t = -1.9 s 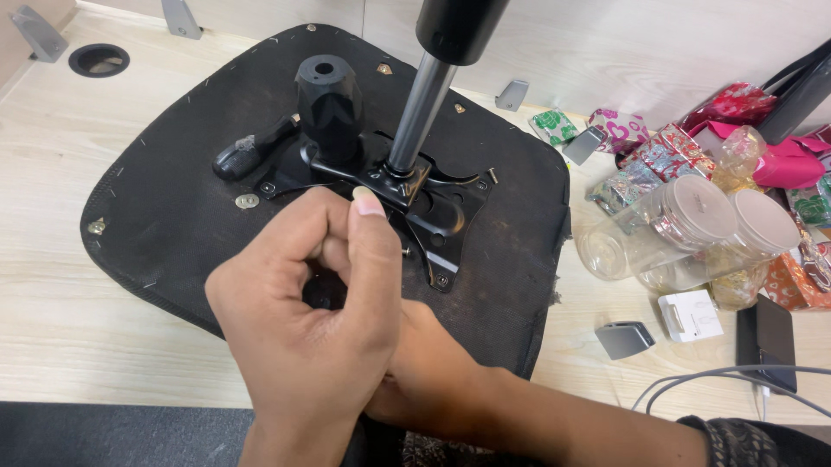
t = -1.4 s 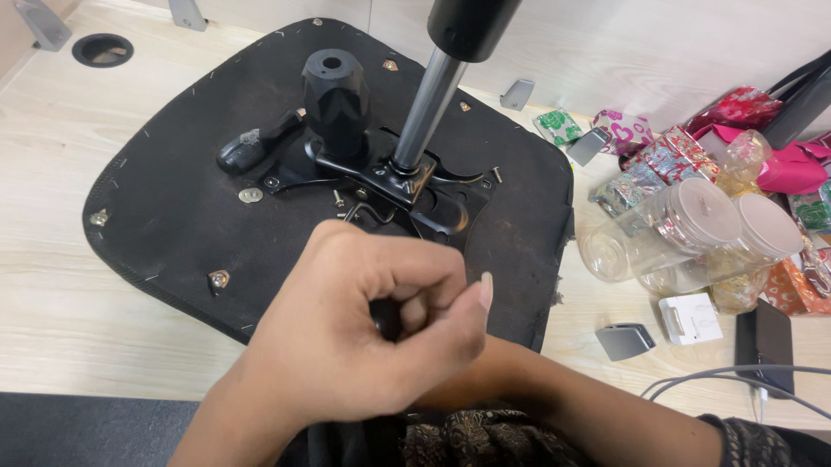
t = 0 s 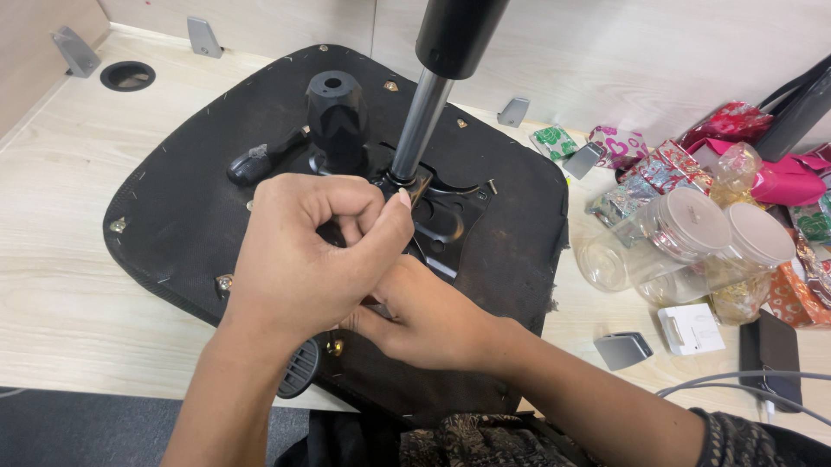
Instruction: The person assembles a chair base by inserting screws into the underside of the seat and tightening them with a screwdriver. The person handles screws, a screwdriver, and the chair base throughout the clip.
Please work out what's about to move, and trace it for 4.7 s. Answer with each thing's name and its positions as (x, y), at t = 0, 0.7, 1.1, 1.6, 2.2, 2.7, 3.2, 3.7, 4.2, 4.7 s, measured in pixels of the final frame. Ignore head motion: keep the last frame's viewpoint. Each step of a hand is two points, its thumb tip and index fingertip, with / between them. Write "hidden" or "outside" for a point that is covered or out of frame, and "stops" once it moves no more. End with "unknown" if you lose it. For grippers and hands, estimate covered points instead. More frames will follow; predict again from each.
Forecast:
black-handled screwdriver: (332, 233) (345, 248) (349, 249) (358, 265) (357, 253) (362, 257) (367, 247) (356, 264) (343, 251) (359, 257)
left hand: (402, 202)/(371, 262) (426, 222)/(369, 275) (390, 176)/(390, 227) (440, 269)/(401, 316) (436, 247)/(396, 304) (369, 290)/(394, 250) (392, 284)/(367, 222) (360, 305)/(372, 234) (380, 287)/(339, 227) (381, 303)/(360, 253)
right hand: (340, 321)/(333, 305) (326, 344)/(320, 297) (344, 340)/(328, 295) (338, 333)/(335, 326) (342, 332)/(339, 310) (348, 329)/(334, 292) (353, 312)/(339, 280) (347, 320)/(334, 284) (337, 317)/(321, 285) (349, 323)/(327, 289)

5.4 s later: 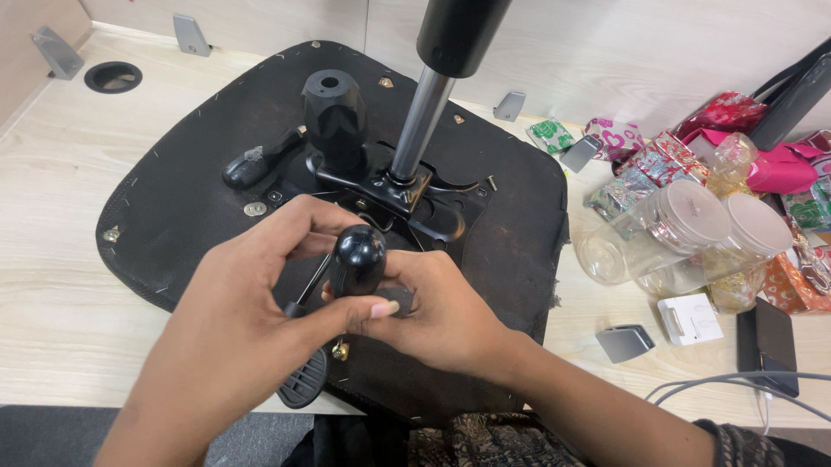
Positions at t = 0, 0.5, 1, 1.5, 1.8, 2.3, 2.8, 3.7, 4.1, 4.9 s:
black-handled screwdriver: (357, 263) (369, 263) (375, 252) (374, 246) (397, 254) (391, 247) (406, 260) (408, 263) (393, 264) (405, 272)
left hand: (389, 304)/(363, 239) (365, 300)/(385, 226) (403, 288)/(377, 220) (393, 277)/(376, 204) (423, 278)/(403, 207) (423, 277)/(392, 209) (412, 298)/(434, 234) (415, 302)/(436, 231) (418, 303)/(408, 242) (414, 305)/(433, 245)
right hand: (349, 325)/(335, 290) (347, 334)/(335, 286) (358, 313)/(340, 279) (355, 309)/(348, 278) (374, 311)/(355, 283) (379, 309)/(362, 273) (371, 322)/(358, 277) (378, 323)/(374, 269) (377, 320)/(374, 242) (387, 331)/(376, 290)

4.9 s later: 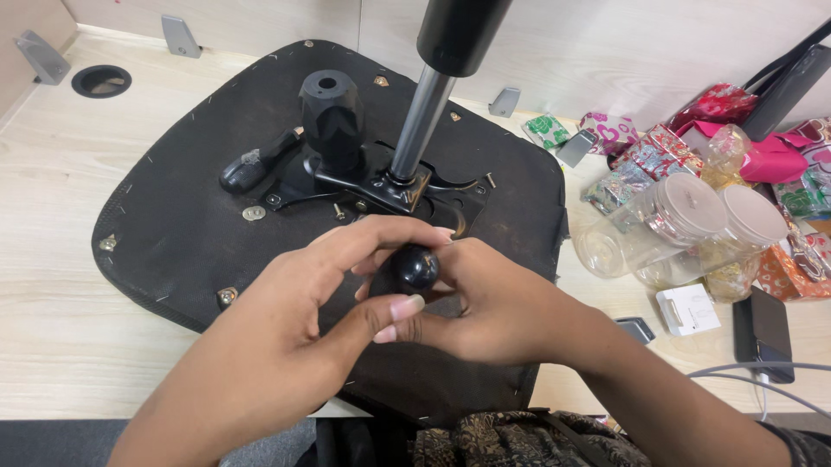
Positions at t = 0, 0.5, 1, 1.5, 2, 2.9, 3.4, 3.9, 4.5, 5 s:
black-handled screwdriver: (408, 272) (396, 275) (416, 266) (407, 261) (401, 260) (413, 278) (411, 269) (411, 291) (417, 312) (427, 288)
left hand: (418, 306)/(436, 245) (432, 295)/(406, 234) (411, 293)/(450, 222) (432, 294)/(420, 208) (407, 291)/(407, 215) (422, 307)/(423, 236) (409, 301)/(428, 214) (454, 310)/(416, 251) (409, 338)/(442, 276) (451, 318)/(440, 255)
right hand: (391, 332)/(378, 291) (380, 330)/(380, 284) (408, 322)/(403, 287) (392, 320)/(371, 278) (388, 326)/(379, 266) (396, 331)/(393, 299) (392, 322)/(369, 285) (391, 341)/(382, 310) (395, 364)/(371, 316) (407, 338)/(383, 290)

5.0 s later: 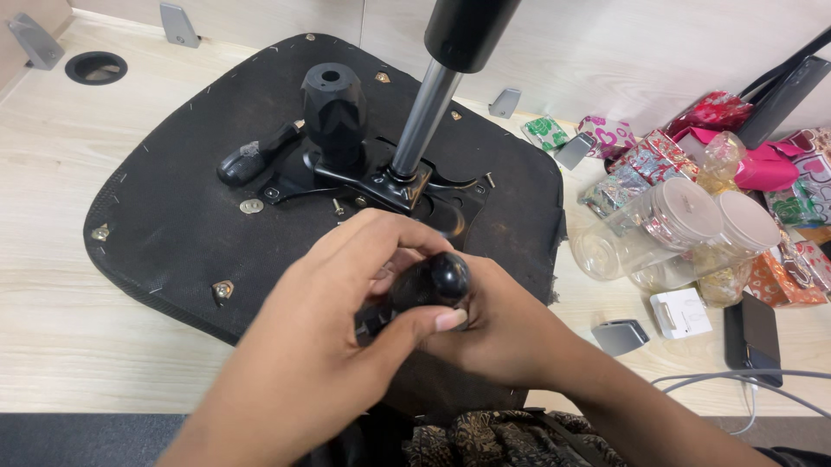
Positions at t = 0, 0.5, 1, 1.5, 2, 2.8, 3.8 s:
black-handled screwdriver: (428, 284) (430, 302) (426, 277) (403, 259) (408, 281) (402, 288) (410, 283)
left hand: (454, 314)/(443, 251) (436, 335)/(451, 276) (440, 311)/(444, 235) (442, 272)/(397, 224) (423, 309)/(443, 250) (421, 332)/(415, 263) (448, 311)/(403, 259)
right hand: (407, 334)/(383, 286) (406, 350)/(395, 310) (399, 332)/(373, 295) (390, 318)/(371, 270) (383, 334)/(359, 295) (383, 339)/(363, 280) (385, 338)/(373, 279)

